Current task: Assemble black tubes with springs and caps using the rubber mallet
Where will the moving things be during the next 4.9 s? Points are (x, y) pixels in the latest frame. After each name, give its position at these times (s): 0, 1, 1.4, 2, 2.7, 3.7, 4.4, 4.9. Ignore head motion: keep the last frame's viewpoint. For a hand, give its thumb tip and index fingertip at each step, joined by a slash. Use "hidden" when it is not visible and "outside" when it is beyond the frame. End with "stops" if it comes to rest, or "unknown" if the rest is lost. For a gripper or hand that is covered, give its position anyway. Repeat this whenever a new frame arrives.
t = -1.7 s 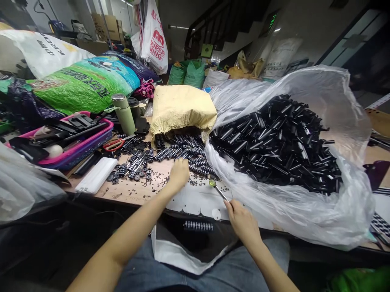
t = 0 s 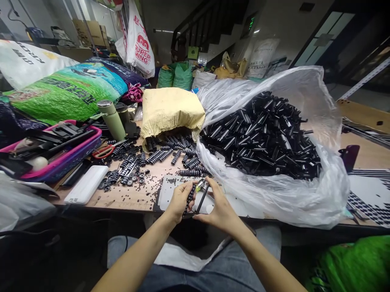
rubber mallet with yellow tip: (225, 208) (225, 208) (222, 204) (195, 206) (225, 199) (236, 202) stops
black spring-like roller: (191, 195) (192, 200) (191, 196) (183, 197) hidden hidden hidden hidden
smooth black tube shell: (202, 199) (195, 201) (194, 195) (183, 195) hidden hidden hidden hidden
black spring-like roller: hidden hidden hidden hidden (152, 141) (174, 192) (193, 193) (189, 188)
smooth black tube shell: hidden hidden hidden hidden hidden (190, 178) (207, 185) (199, 188)
left hand: (193, 182)/(198, 181) (195, 192)/(197, 184) (186, 199)/(195, 192) (204, 209)/(200, 189) (160, 152)/(162, 149) (185, 175)/(187, 181) (200, 193)/(201, 194) (202, 193)/(195, 195)
right hand: (197, 215)/(206, 178) (190, 214)/(193, 183) (218, 200)/(222, 203) (200, 207)/(199, 210) (218, 194)/(221, 195) (199, 183)/(195, 182) (201, 185)/(198, 185) (201, 202)/(201, 174)

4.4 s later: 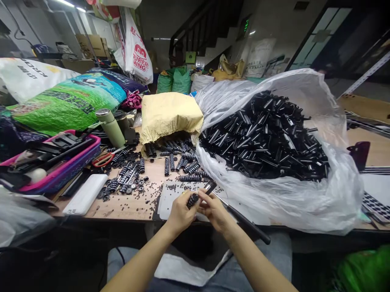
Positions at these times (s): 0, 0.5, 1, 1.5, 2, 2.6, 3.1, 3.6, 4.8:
rubber mallet with yellow tip: (235, 214) (235, 214) (235, 214) (235, 214) (235, 214) (234, 206) (224, 208) (226, 207) (235, 218)
black spring-like roller: (192, 200) (188, 195) (188, 202) (188, 209) (190, 214) (194, 203) (187, 207) (204, 216) hidden
smooth black tube shell: (207, 191) (199, 195) (206, 208) (200, 211) (193, 212) (197, 201) (187, 205) (204, 214) hidden
right hand: (200, 192)/(197, 192) (201, 210)/(200, 180) (201, 227)/(203, 190) (191, 242)/(202, 189) (192, 230)/(196, 190) (228, 203)/(231, 206) (224, 214)/(222, 223) (224, 209)/(228, 217) (216, 193)/(207, 187)

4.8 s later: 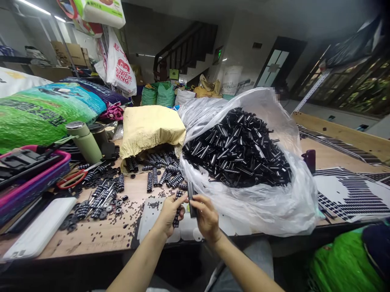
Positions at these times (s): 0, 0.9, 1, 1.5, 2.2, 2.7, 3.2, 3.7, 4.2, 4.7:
rubber mallet with yellow tip: (213, 227) (213, 227) (213, 227) (213, 227) (203, 220) (200, 217) (212, 214) stops
black spring-like roller: (177, 208) (174, 221) (174, 223) (178, 217) (172, 220) (188, 233) hidden hidden hidden hidden
smooth black tube shell: (192, 200) (180, 223) (179, 222) (181, 214) (171, 218) (189, 231) hidden hidden hidden hidden
black spring-like roller: hidden hidden hidden hidden hidden hidden (156, 195) (158, 215) (165, 206) (154, 220)
small black end cap: hidden hidden hidden hidden hidden hidden hidden hidden (180, 191) (166, 204)
left hand: (187, 194)/(184, 199) (178, 199)/(183, 200) (179, 200)/(184, 202) (182, 220)/(182, 203) (188, 232)/(185, 212) (188, 225)/(189, 222) (163, 194)/(166, 196) (157, 206)/(159, 210) (171, 205)/(175, 198) (162, 216)/(164, 211)
right hand: (199, 207)/(190, 202) (174, 258)/(184, 197) (173, 255)/(182, 197) (177, 228)/(182, 202) (202, 222)/(205, 237) (197, 217)/(201, 225) (209, 194)/(210, 186) (188, 191)/(192, 195) (180, 191)/(180, 189) (167, 200)/(169, 203)

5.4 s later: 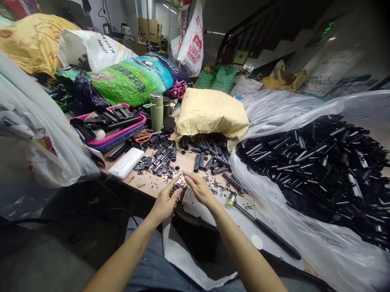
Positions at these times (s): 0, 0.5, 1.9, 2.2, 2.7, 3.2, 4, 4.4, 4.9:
black spring-like roller: (175, 189) (168, 182) (162, 180) (177, 185) (214, 188) (220, 184) (217, 208) (218, 212) (218, 204)
small black end cap: (183, 175) (173, 175) (171, 173) (182, 179) (219, 184) (223, 179) hidden hidden hidden
smooth black tube shell: hidden hidden hidden hidden hidden (234, 182) (222, 207) (223, 211) (222, 204)
left hand: (181, 190)/(181, 179) (172, 182)/(173, 174) (166, 180)/(167, 174) (180, 185)/(181, 177) (218, 190)/(218, 182) (234, 189)/(226, 189) (228, 189)/(228, 192) (229, 194)/(232, 201) (216, 207)/(225, 204)
right hand: (185, 178)/(180, 172) (173, 178)/(173, 178) (171, 177)/(169, 172) (184, 181)/(179, 176) (243, 175)/(242, 165) (245, 175)/(246, 169) (213, 229)/(229, 187) (214, 226)/(231, 194) (250, 219)/(254, 218)

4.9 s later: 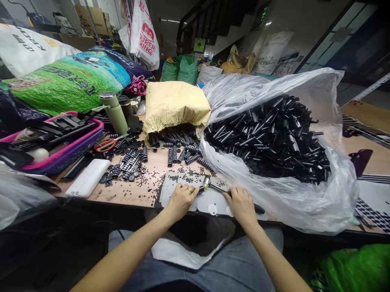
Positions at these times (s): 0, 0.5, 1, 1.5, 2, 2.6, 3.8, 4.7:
rubber mallet with yellow tip: (232, 195) (228, 198) (218, 192) (225, 204) hidden hidden (221, 200) (211, 197)
black spring-like roller: (194, 191) (187, 192) (204, 209) hidden hidden hidden hidden hidden
smooth black tube shell: (197, 190) (187, 191) (206, 209) hidden hidden hidden hidden hidden
black spring-like roller: hidden hidden hidden (172, 153) (194, 168) (190, 189) (192, 191) (194, 193)
smooth black tube shell: hidden hidden hidden (239, 147) (200, 184) (204, 196) (196, 190) (196, 192)
left hand: (191, 195)/(199, 188) (205, 207)/(203, 188) (203, 193)/(206, 189) (176, 159)/(177, 154) (203, 171)/(198, 172) (195, 175)/(199, 172) (190, 196)/(198, 189) (200, 199)/(202, 195)
right hand: (223, 194)/(226, 193) (225, 203)/(222, 211) (216, 194)/(217, 201) (234, 146)/(234, 147) (201, 181)/(199, 175) (194, 219)/(206, 173) (214, 197)/(217, 194) (208, 197)/(209, 204)

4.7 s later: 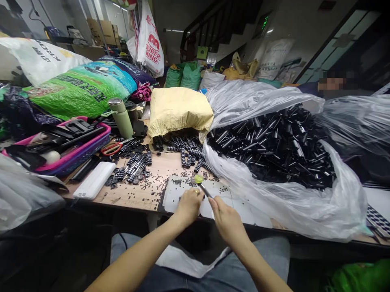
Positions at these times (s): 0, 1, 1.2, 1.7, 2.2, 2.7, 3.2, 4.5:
rubber mallet with yellow tip: (214, 202) (233, 210) (233, 210) (233, 210) (233, 210) (232, 206) (221, 204) (232, 209)
black spring-like roller: hidden (191, 171) (196, 185) (194, 196) (196, 199) (197, 196) (189, 196) hidden
smooth black tube shell: hidden (223, 158) (209, 176) (207, 196) (200, 197) (200, 196) (189, 195) hidden
left hand: (203, 203)/(205, 200) (201, 172)/(198, 167) (210, 179)/(204, 180) (200, 177)/(204, 175) (202, 182)/(206, 184) (193, 199)/(201, 193) (209, 213)/(208, 193) (197, 166)/(199, 163)
right hand: (211, 201)/(212, 209) (226, 154)/(223, 160) (211, 179)/(210, 168) (199, 221)/(209, 174) (192, 214)/(201, 179) (227, 201)/(228, 205) (214, 204)/(210, 209) (222, 152)/(230, 142)

